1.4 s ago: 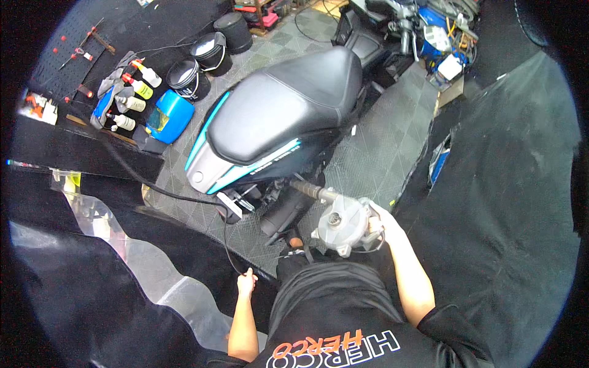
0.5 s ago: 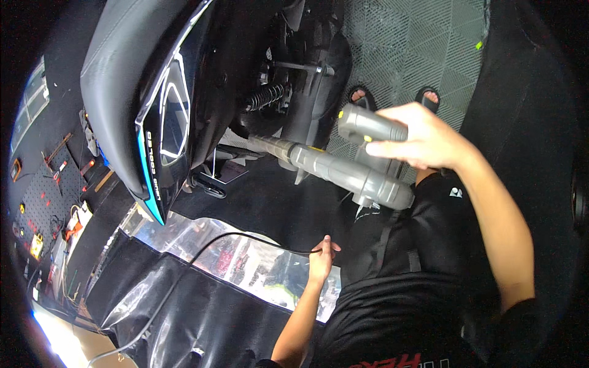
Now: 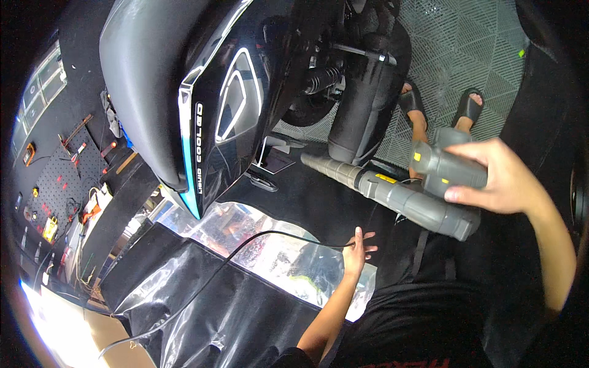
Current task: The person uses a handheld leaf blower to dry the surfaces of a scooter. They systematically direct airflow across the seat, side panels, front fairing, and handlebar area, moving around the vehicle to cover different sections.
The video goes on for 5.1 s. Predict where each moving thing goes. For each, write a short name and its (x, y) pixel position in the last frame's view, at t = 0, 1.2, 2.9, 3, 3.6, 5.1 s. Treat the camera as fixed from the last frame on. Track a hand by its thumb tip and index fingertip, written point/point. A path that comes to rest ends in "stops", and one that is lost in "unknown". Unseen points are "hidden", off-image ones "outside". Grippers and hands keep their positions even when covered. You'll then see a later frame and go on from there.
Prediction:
grey handheld leaf blower: (419, 193) (481, 277) (437, 252) (441, 255) (477, 242) hidden
black power cord: (248, 240) (233, 227) (200, 215) (199, 215) (207, 210) (245, 157)
left hand: (358, 229)/(368, 233) (365, 236)/(366, 235) (355, 225)/(355, 226) (354, 224)/(354, 226) (349, 220)/(351, 224) (360, 196)/(367, 185)
right hand: (451, 202)/(446, 164) (492, 311)/(509, 284) (441, 296)/(456, 261) (446, 296)/(463, 262) (473, 286)/(495, 251) unknown

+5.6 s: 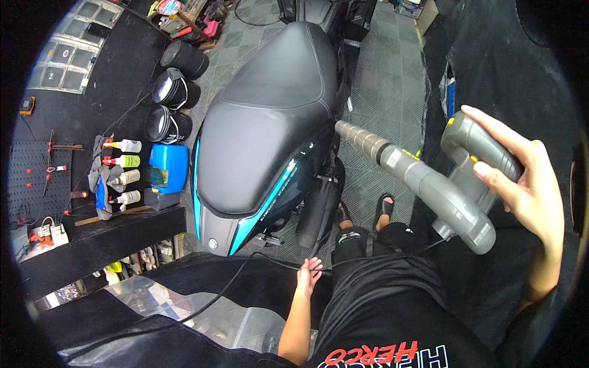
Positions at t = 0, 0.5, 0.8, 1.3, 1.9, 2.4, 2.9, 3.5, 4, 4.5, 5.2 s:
grey handheld leaf blower: (446, 184) (402, 247) (368, 287) (430, 245) (443, 173) (455, 123) (445, 93) (432, 79) (437, 91) (442, 103) (437, 100)
black power cord: (253, 256) (259, 251) (257, 262) (244, 255) (241, 260) (253, 257) (260, 262) (266, 265) (264, 261) (269, 251) (269, 233)
left hand: (307, 259)/(316, 258) (309, 255)/(315, 257) (309, 256)/(314, 256) (305, 259)/(310, 258) (282, 265)/(290, 257) (308, 268)/(319, 269) (334, 270)/(343, 270) (347, 266)/(355, 265) (346, 261)/(355, 261) (346, 256)/(353, 257) (351, 236)/(353, 236)
right hand: (484, 175)/(472, 115) (456, 236)/(449, 132) (423, 316)/(425, 208) (474, 209)/(462, 130) (465, 146)/(462, 121) (464, 109)/(459, 93) (452, 80)/(446, 66) (439, 68)/(435, 56) (443, 81)/(439, 69) (447, 96)/(439, 82) (443, 87)/(435, 74)

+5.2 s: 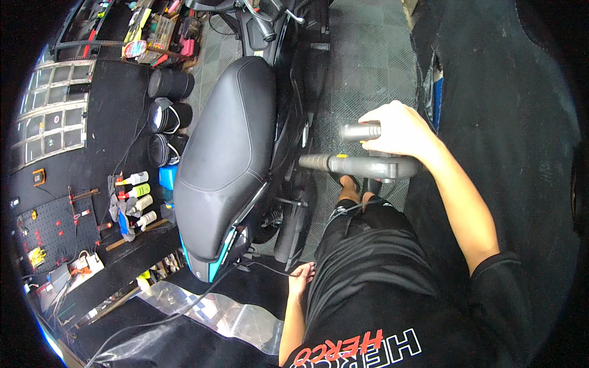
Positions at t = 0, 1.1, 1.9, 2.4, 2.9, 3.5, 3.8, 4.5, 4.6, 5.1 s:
grey handheld leaf blower: (361, 163) (365, 117) (360, 95) (359, 83) (359, 79) (340, 71) (338, 65) (345, 57) (348, 58) (352, 69)
black power cord: (239, 264) (263, 270) (291, 262) (278, 259) (278, 253) (278, 252) (276, 256) stops
left hand: (307, 264)/(312, 262) (315, 247)/(317, 247) (342, 243)/(343, 246) (332, 241)/(333, 258) (330, 235)/(328, 255) (330, 236)/(329, 254) (328, 238)/(329, 255) (328, 241)/(324, 259) (327, 241)/(324, 260) (328, 240)/(328, 254)
right hand: (371, 144)/(365, 123) (372, 116)/(372, 105) (369, 94)/(369, 85) (365, 77)/(368, 75) (365, 73)/(369, 70) (345, 71)/(351, 65) (346, 64)/(353, 58) (355, 58)/(363, 55) (357, 60)/(365, 56) (362, 70)/(370, 68)

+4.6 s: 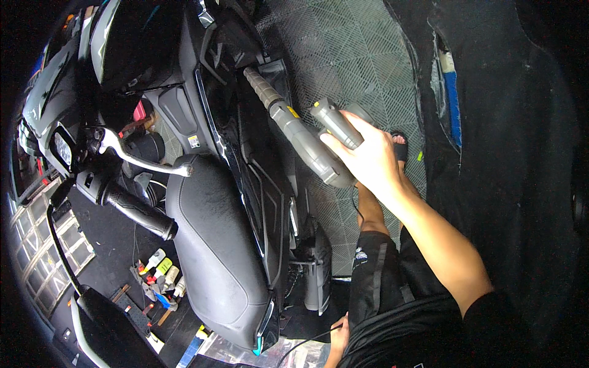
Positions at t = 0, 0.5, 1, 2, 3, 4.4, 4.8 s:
grey handheld leaf blower: (310, 136) (323, 138) (342, 153) (349, 235) (338, 227) (337, 177) (338, 182)
left hand: (346, 315)/(348, 327) (348, 316)/(350, 321) (347, 313)/(352, 324) (351, 308)/(357, 312) (349, 308)/(356, 315) (354, 312)/(353, 307) (354, 312)/(353, 308)
right hand: (327, 138)/(338, 115) (341, 137)/(351, 120) (353, 138)/(360, 125) (378, 283)/(361, 241) (375, 253)/(358, 213) (367, 186)/(356, 147) (361, 190)/(355, 155)

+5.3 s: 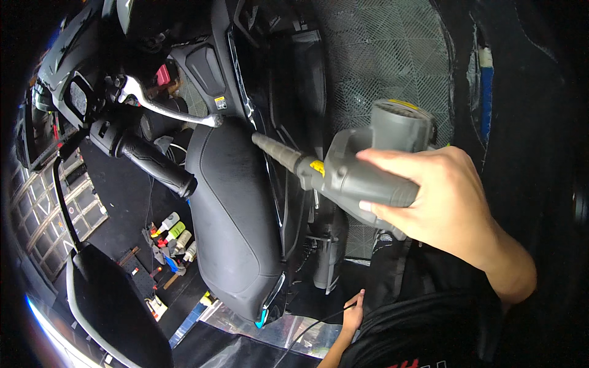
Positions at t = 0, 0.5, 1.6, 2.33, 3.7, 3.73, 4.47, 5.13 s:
grey handheld leaf blower: (359, 170) (344, 154) (315, 130) (338, 117) (366, 116) (372, 114) (376, 147) (352, 142)
black power cord: (313, 325) (315, 324) (318, 319) (317, 316) (314, 312) (312, 310) (315, 314) (330, 301)
left hand: (362, 293)/(362, 294) (361, 292)/(361, 294) (360, 291)/(360, 294) (356, 292)/(358, 296) (347, 289)/(356, 291) (347, 289)/(356, 291) (353, 290)/(360, 293) (359, 280)/(365, 285)
right hand: (380, 201)/(376, 159) (365, 169)/(369, 130) (335, 143)/(356, 117) (367, 144)/(385, 113) (384, 117)/(395, 98) (385, 115)/(395, 97) (402, 155)/(407, 131) (398, 174)/(411, 121)

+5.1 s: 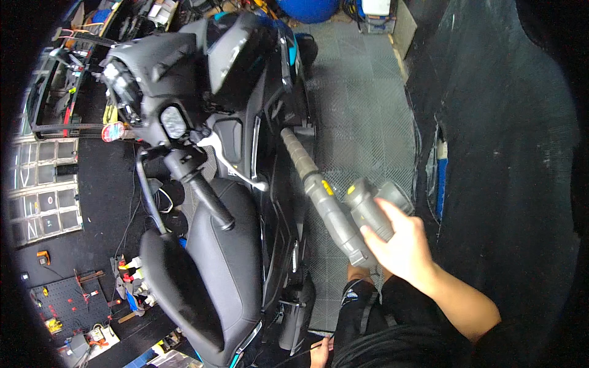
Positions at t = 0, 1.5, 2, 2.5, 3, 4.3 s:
grey handheld leaf blower: (342, 212) (397, 119) (394, 34) (419, 41) (434, 40) hidden
black power cord: (299, 354) (280, 314) (279, 313) (409, 155) (406, 195) (442, 181)
left hand: (327, 336)/(332, 341) (305, 308)/(310, 306) (310, 306)/(317, 302) (313, 311)/(324, 310) (321, 309)/(332, 306) (320, 294)/(334, 288)
right hand: (366, 229)/(375, 201) (435, 95)/(433, 77) (413, 14)/(415, 13) (437, 23)/(430, 11) (453, 27)/(433, 4) unknown

